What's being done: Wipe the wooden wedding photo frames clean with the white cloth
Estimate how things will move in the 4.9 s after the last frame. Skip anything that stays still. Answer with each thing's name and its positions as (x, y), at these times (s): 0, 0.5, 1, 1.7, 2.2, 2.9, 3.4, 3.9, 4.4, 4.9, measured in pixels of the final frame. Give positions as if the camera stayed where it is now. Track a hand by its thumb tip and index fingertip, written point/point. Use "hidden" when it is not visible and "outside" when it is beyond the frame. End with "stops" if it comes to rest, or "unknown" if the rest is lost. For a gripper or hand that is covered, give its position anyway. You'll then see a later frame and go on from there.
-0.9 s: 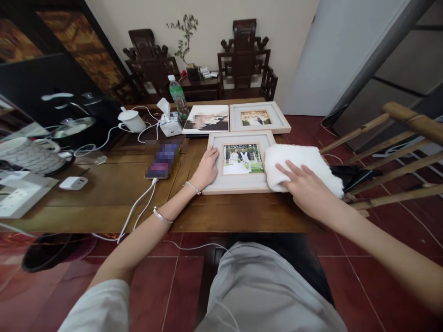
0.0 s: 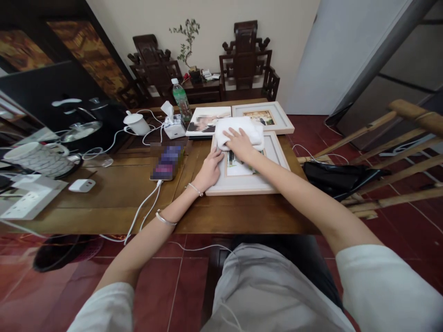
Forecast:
white folded cloth: (239, 134) (290, 140) (282, 141) (278, 150) (276, 160) (274, 140) (277, 171) (270, 140) (275, 172) (266, 137)
right hand: (233, 144)/(227, 145) (284, 151)/(275, 154) (282, 151)/(267, 153) (282, 165)/(263, 160) (275, 174)/(263, 175) (272, 153)/(260, 151) (280, 189)/(258, 183) (265, 154)/(254, 151) (275, 186)/(256, 185) (264, 152)/(251, 149)

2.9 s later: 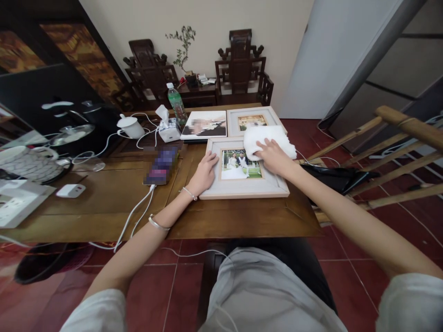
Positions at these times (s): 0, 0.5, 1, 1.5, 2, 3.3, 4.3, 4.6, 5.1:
white folded cloth: (268, 144) (271, 174) (264, 143) (269, 175) (260, 141) (269, 178) (260, 177) (251, 156) (248, 164)
right hand: (266, 157)/(255, 155) (274, 191)/(253, 187) (259, 157)/(248, 154) (268, 189)/(251, 188) (258, 155)/(246, 153) (267, 192)/(252, 195) (258, 189)/(240, 192) (250, 170)/(231, 166) (244, 177)/(229, 180)

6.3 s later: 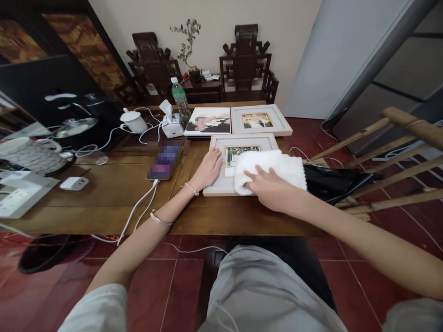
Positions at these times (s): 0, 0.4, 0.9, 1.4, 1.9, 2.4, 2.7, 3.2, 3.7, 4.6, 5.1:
white folded cloth: (269, 172) (247, 175) (304, 172) (305, 176) (285, 142) (245, 130) (241, 134) (286, 138) (285, 157) (271, 168) (267, 153)
left hand: (223, 157)/(223, 153) (221, 158)/(223, 153) (223, 161)/(224, 154) (222, 162)/(223, 154) (221, 162)/(223, 154) (220, 161)/(224, 154) (214, 165)/(224, 156) stops
right hand: (263, 187)/(247, 189) (234, 192)/(226, 190) (295, 190)/(280, 188) (295, 193)/(280, 189) (279, 155)/(270, 154) (243, 149)/(229, 146) (232, 147)/(224, 146) (280, 147)/(272, 151) (284, 171)/(270, 174) (268, 180)/(249, 179) (262, 165)/(250, 166)

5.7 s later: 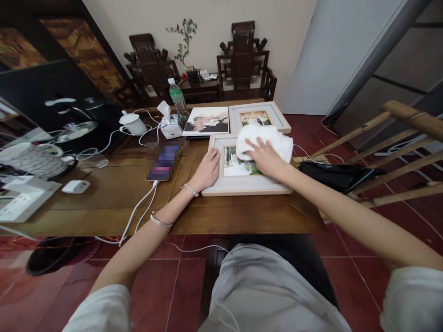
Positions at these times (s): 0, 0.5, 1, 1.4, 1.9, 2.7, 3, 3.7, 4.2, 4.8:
white folded cloth: (264, 144) (265, 169) (250, 141) (252, 172) (239, 143) (239, 175) (242, 161) (238, 178) (261, 179) (270, 180)
left hand: (218, 163)/(222, 153) (219, 163)/(223, 153) (217, 162)/(222, 153) (220, 155)/(222, 152) (219, 153)/(215, 140) (214, 150)/(214, 140) (220, 155)/(218, 145) (213, 149)/(220, 146) (220, 155)/(223, 150) (224, 159)/(223, 151)
right hand: (260, 157)/(242, 152) (262, 182)/(245, 186) (243, 155)/(228, 152) (249, 187)/(228, 191) (229, 156)/(220, 155) (227, 191)/(223, 194) (231, 173)/(223, 176) (224, 192)/(221, 195) (240, 196)/(239, 201) (257, 198)/(247, 199)

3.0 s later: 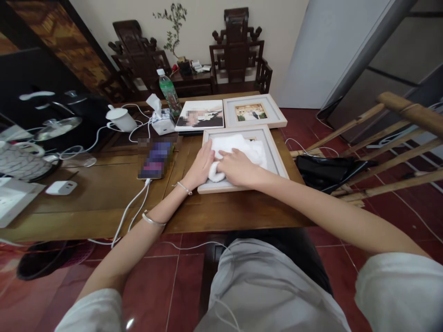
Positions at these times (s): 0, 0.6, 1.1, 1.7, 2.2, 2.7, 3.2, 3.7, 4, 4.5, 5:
white folded cloth: (237, 156) (234, 173) (258, 174) (266, 175) (242, 174) (294, 162) (285, 147) (277, 132) (228, 121) (247, 127) (285, 143)
left hand: (215, 151)/(213, 140) (207, 145)/(215, 142) (215, 150)/(218, 145) (218, 155)/(218, 146) (213, 159)/(215, 147) (217, 160)/(218, 149) stops
right hand: (226, 169)/(218, 172) (220, 188)/(216, 192) (236, 192)/(235, 197) (253, 194)/(244, 194) (230, 192)/(225, 194) (290, 179)/(274, 177) (282, 162)/(269, 163) (274, 145)/(261, 145) (221, 138)/(219, 139) (239, 135)/(235, 139) (281, 154)/(269, 160)

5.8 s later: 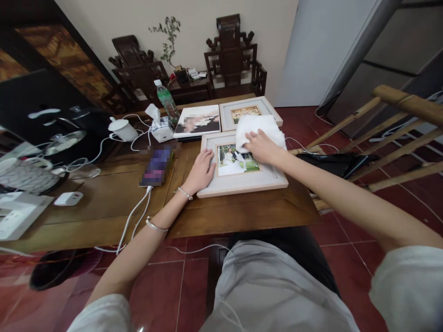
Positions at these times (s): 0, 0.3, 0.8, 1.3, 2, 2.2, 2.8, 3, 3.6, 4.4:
white folded cloth: (260, 134) (272, 171) (251, 132) (260, 174) (250, 142) (257, 167) (252, 129) (246, 150) (244, 142) (234, 167)
left hand: (215, 163)/(216, 154) (215, 163)/(215, 152) (216, 164)/(216, 153) (216, 164)/(215, 153) (216, 164)/(216, 153) (216, 164)/(216, 153) (214, 163)/(216, 152) (214, 163)/(217, 152) (214, 164)/(217, 153) (208, 152)/(211, 144)
right hand: (252, 148)/(247, 148) (266, 183)/(260, 189) (248, 147)/(237, 145) (257, 188)/(246, 193) (248, 155)/(234, 157) (256, 181)/(241, 186) (249, 144)/(233, 141) (246, 163)/(227, 164) (237, 156)/(223, 156) (230, 184)/(216, 187)

